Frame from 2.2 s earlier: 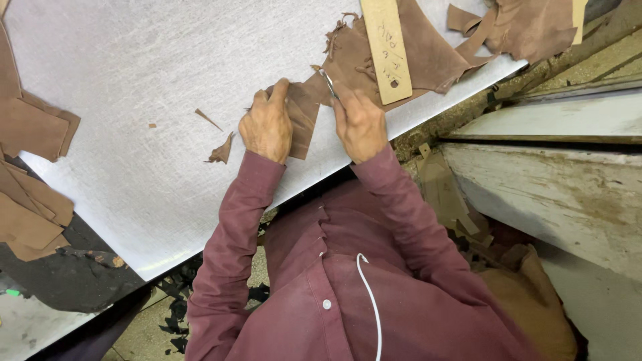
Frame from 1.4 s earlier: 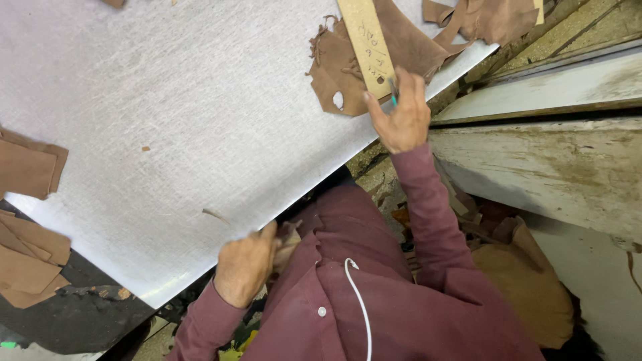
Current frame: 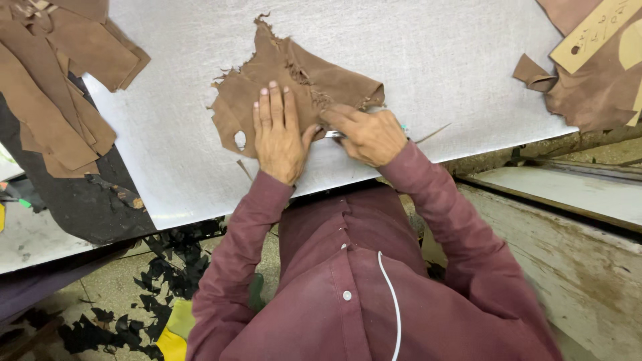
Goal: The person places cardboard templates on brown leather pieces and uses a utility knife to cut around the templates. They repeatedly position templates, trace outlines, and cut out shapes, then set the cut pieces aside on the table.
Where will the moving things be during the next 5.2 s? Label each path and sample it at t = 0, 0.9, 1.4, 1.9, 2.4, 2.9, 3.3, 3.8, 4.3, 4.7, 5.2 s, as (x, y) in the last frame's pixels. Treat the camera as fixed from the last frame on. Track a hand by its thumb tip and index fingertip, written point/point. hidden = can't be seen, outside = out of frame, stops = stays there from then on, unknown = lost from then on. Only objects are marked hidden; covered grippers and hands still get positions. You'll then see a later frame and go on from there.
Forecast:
teal utility knife: (361, 132) (404, 166) (391, 31) (404, 39) (382, 99) (397, 116) (396, 115) (424, 169) (415, 185) (600, 120) outside
ragged brown leather piece: (286, 95) (311, 84) (306, 87) (310, 86) (309, 88) (313, 83) (310, 86) (306, 94) (309, 89) (334, 72) (338, 68)
left hand: (316, 123)/(280, 85) (363, 96)/(352, 28) (367, 112)/(328, 43) (374, 115)/(339, 45) (325, 111)/(292, 58) (314, 142)/(261, 75) (306, 155)/(248, 87) (282, 180)/(234, 125) (334, 114)/(295, 59) (330, 99)/(283, 46) (334, 100)/(284, 44)
right hand: (354, 112)/(339, 98) (393, 153)/(396, 134) (362, 28)/(386, 14) (390, 27)/(405, 25) (353, 102)/(367, 56) (351, 132)/(385, 67) (352, 132)/(389, 70) (405, 152)/(425, 132) (403, 173)/(394, 163) (585, 102)/(604, 87) outside

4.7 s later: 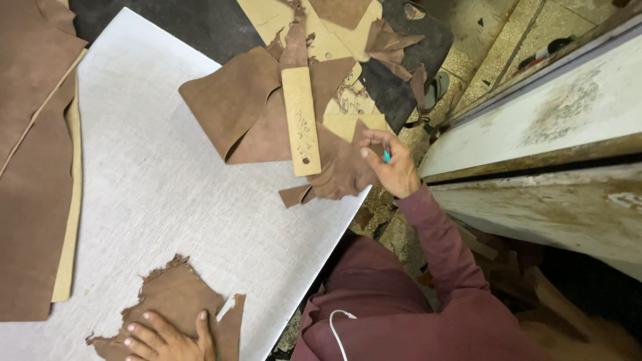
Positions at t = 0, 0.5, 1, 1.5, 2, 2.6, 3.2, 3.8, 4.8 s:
teal utility knife: (386, 154) (374, 83) (383, 120) (378, 138) (396, 127) (372, 137) (347, 154) (338, 134) (352, 192)
ragged brown leather piece: (176, 313) (173, 314) (162, 335) stops
narrow cardboard template with writing: (301, 121) (301, 121) (301, 121) (301, 121) (301, 121) (257, 159) (280, 204) stops
rounded cardboard template with hole: hidden hidden hidden hidden hidden hidden hidden (317, 181) (304, 259)
large folded brown leather piece: (251, 108) (251, 108) (251, 108) (185, 157) (196, 170) (232, 151) stops
wrinkled brown leather scrap: (343, 165) (343, 165) (343, 165) (343, 165) (335, 169) (325, 147) (332, 134) (329, 119) (335, 115)
rectangular cardboard template: (353, 125) (353, 125) (353, 125) (340, 129) (337, 124) (371, 89) stops
left hand: (204, 309)/(142, 310) (205, 310)/(139, 312) (250, 218)/(183, 214) (116, 183)/(113, 168) (188, 225)/(179, 201) (307, 170)/(279, 160) (309, 169)/(299, 156) (287, 244)/(275, 225) (255, 314)/(261, 298)
right hand: (365, 154)/(366, 135) (357, 81)/(359, 61) (368, 126)/(373, 105) (356, 154)/(365, 122) (372, 138)/(377, 134) (348, 133)/(357, 96) (329, 162)/(328, 127) (331, 135)/(321, 111) (335, 195)/(334, 194)

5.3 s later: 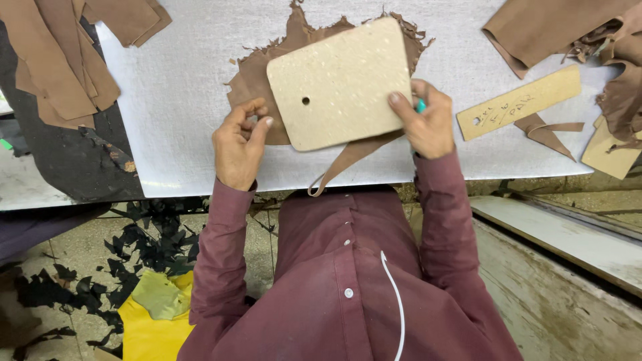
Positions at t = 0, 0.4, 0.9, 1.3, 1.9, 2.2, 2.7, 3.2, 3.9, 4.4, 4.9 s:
teal utility knife: (420, 104) (392, 96) (388, 117) (507, 83) outside outside outside outside outside (590, 106) (378, 37)
rounded cardboard template with hole: (339, 84) (322, 81) (332, 84) outside (517, 10) stops
plain rounded cardboard template: hidden hidden hidden hidden outside outside outside outside outside (511, 53) (326, 85)
left hand: (272, 122)/(264, 101) (288, 140)/(279, 112) (287, 147)/(262, 112) (358, 114)/(321, 49) (377, 78)/(327, 23) (369, 76)/(318, 28) (369, 77)/(317, 28) (363, 80)/(318, 24) (362, 95)/(320, 36) (302, 143)/(254, 106) (297, 147)/(280, 117)
right hand: (396, 97)/(397, 88) (370, 90)/(393, 75) (367, 109)/(377, 104) (499, 50)/(505, 40) outside outside outside outside outside (565, 95)/(559, 95) (363, 47)/(365, 31)

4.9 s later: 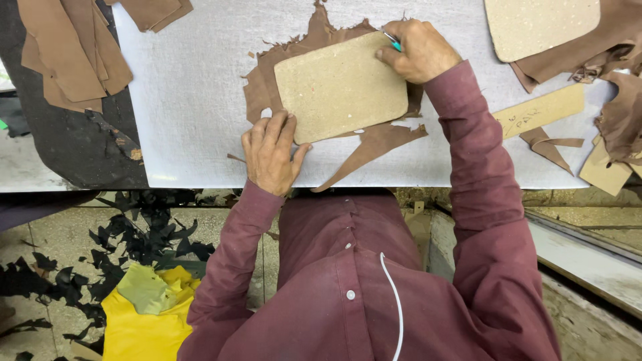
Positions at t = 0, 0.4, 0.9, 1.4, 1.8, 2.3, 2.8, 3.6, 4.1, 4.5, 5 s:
teal utility knife: (395, 44) (410, 120) (407, 149) (411, 147) (428, 62) (412, 121) (401, 141) (401, 132) (406, 124) (428, 123) (311, 53)
ragged brown leather piece: (326, 80) (326, 80) (326, 80) (326, 80) (338, 86) (345, 76) stops
plain rounded cardboard template: (341, 88) (330, 86) (321, 94) (323, 92) (324, 91) (326, 92) (325, 93) (327, 89) (334, 84) (334, 86) (338, 91)
left hand: (306, 148)/(291, 117) (294, 148)/(280, 121) (282, 150)/(272, 126) (285, 150)/(274, 124) (370, 107)/(363, 60) (370, 109)/(362, 62) (292, 150)/(290, 120) (297, 143)/(293, 116) (301, 139)/(298, 107) (300, 142)/(298, 113) (378, 124)/(347, 93)
right hand: (379, 53)/(382, 37) (403, 105)/(396, 86) (395, 149)/(384, 130) (400, 139)/(395, 122) (406, 59)/(424, 61) (405, 106)/(407, 94) (393, 134)/(393, 116) (394, 126)/(394, 110) (394, 115)/(396, 104) (429, 134)/(430, 108) (306, 54)/(295, 40)

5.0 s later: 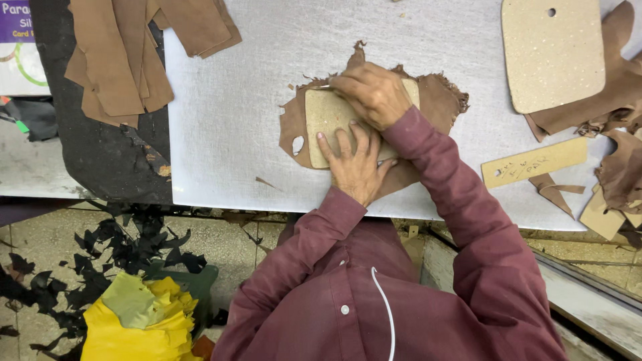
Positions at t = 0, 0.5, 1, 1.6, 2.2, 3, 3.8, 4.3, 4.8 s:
teal utility knife: (346, 90) (361, 90) (421, 85) (415, 109) (449, 198) hidden (367, 187) (446, 169) (460, 120)
plain rounded cardboard template: (361, 123) (353, 127) (353, 123) (351, 121) (358, 122) (379, 131) (361, 133) (347, 133) (347, 132)
left hand: (396, 157)/(370, 126) (387, 160)/(367, 133) (381, 157)/(377, 112) (384, 160)/(396, 91) (371, 154)/(398, 98) (363, 122)/(413, 102) (343, 130)/(397, 107) (330, 131)/(385, 116) (330, 144)/(387, 115)
right hand: (341, 91)/(333, 78) (338, 95)/(323, 79) (432, 89)/(419, 76) (420, 124)/(421, 104) (439, 201)/(446, 187) (299, 153)/(300, 136) (331, 194)/(323, 174) (413, 182)/(401, 166) (437, 147)/(424, 146)

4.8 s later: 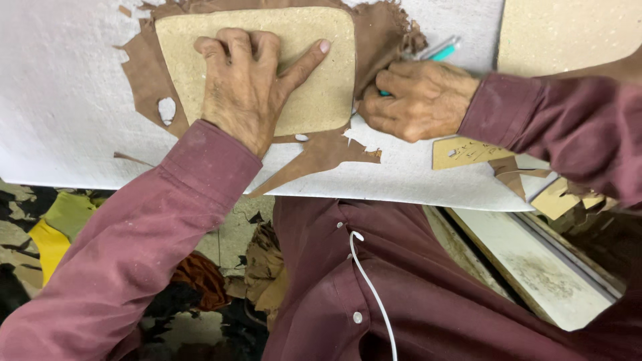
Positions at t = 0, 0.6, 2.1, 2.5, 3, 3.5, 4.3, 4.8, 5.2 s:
teal utility knife: (421, 65) (402, 144) (348, 212) (365, 83) (345, 100) (303, 110) (317, 144) (324, 162) (410, 202)
ragged brown leather piece: (276, 70) (294, 66) (350, 18) (350, 18) (350, 18) (350, 18) (350, 18) (320, 117) hidden
plain rounded cardboard template: (257, 72) (260, 68) (217, 123) (249, 143) (246, 117) (234, 124) (391, 80) (529, 42) (529, 42)
rounded rectangular leather panel: hidden hidden (287, 154) (224, 86) hidden hidden hidden hidden hidden
narrow brown leather offcut: hidden hidden (140, 63) (140, 63) (140, 63) (140, 63) (176, 73) (259, 213) hidden
pointed leather offcut with thin tail: hidden hidden hidden (323, 172) (323, 172) (323, 172) (323, 172) (304, 206) hidden
left hand: (242, 82)/(322, 44) (284, 118)/(265, 13) (285, 189)/(296, 124) (201, 30)/outside unknown
right hand: (385, 102)/(367, 99) (386, 133)/(398, 103) (318, 204)/(305, 187) (343, 72)/(351, 62) (327, 87)/(341, 82) (281, 114)/(311, 73) unknown

